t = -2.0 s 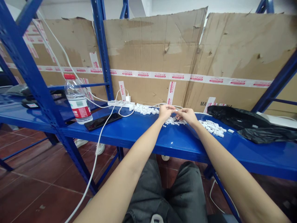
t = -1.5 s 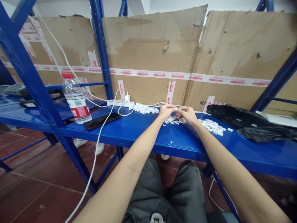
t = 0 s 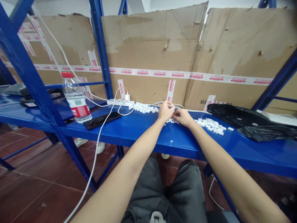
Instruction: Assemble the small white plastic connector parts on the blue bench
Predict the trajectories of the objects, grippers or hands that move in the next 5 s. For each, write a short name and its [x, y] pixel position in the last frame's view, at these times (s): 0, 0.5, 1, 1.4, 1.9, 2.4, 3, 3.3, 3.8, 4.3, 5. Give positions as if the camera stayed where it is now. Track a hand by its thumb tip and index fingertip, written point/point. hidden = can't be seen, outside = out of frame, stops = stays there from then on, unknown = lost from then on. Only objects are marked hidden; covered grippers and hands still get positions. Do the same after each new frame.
right hand: [173, 116]/[174, 119] [173, 115]/[173, 117] [175, 109]/[176, 110] [173, 109]/[176, 110] [173, 108]/[177, 109] [172, 114]/[173, 115] [171, 117]/[171, 118] [167, 118]/[168, 119] [167, 117]/[168, 117] [168, 117]/[170, 119] [172, 113]/[171, 114]

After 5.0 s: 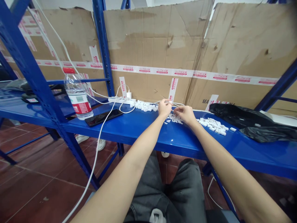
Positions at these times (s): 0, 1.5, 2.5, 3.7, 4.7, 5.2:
small white plastic connector: [170, 103] [176, 104] [176, 104] [178, 106] hidden hidden
left hand: [171, 104]/[171, 102] [175, 107]/[175, 103] [175, 107]/[174, 103] [179, 107]/[177, 106] [167, 98]/[164, 101] [149, 93]/[156, 101]
right hand: [175, 112]/[173, 112] [178, 106]/[177, 106] [178, 106]/[177, 106] [179, 108]/[176, 107] [186, 114]/[185, 114] [192, 112]/[191, 113]

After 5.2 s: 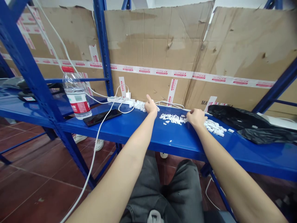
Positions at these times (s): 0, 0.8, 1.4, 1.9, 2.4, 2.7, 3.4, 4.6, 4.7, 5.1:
left hand: [148, 93]/[155, 102] [140, 99]/[147, 98] [169, 113]/[163, 111] [166, 113]/[162, 113] [169, 115]/[163, 113] [167, 114]/[162, 111] [157, 99]/[159, 101] [142, 95]/[143, 102] [141, 96]/[143, 101] [140, 99]/[149, 101]
right hand: [190, 113]/[189, 114] [189, 112]/[188, 114] [184, 115]/[184, 115] [184, 111]/[185, 112] stops

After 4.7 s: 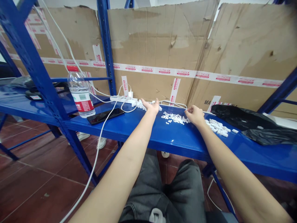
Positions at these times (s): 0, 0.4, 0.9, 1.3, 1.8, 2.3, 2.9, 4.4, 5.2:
left hand: [143, 95]/[145, 101] [143, 98]/[152, 100] [172, 96]/[172, 98] [177, 113]/[172, 113] [176, 111]/[175, 112] [170, 111]/[172, 110] [168, 114]/[174, 114] [174, 113]/[176, 114] [171, 112]/[175, 111]
right hand: [186, 111]/[187, 112] [186, 111]/[187, 112] [185, 111]/[187, 112] [182, 113]/[183, 114] [181, 113]/[182, 114] [182, 113]/[182, 114] [182, 113]/[182, 114] [179, 114]/[181, 114] [176, 114]/[176, 114]

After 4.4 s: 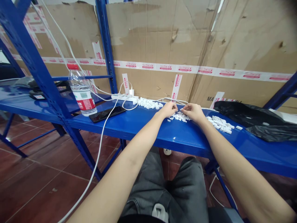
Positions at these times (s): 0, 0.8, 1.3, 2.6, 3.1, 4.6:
left hand: [176, 110]/[177, 112] [173, 109]/[176, 108] [174, 109]/[177, 108] [177, 108]/[177, 104] [172, 107]/[173, 105] [177, 109]/[179, 108]
right hand: [181, 111]/[183, 111] [178, 111]/[178, 111] [178, 111]/[177, 112] [179, 109]/[178, 108] [173, 114]/[174, 115] [180, 105]/[180, 105]

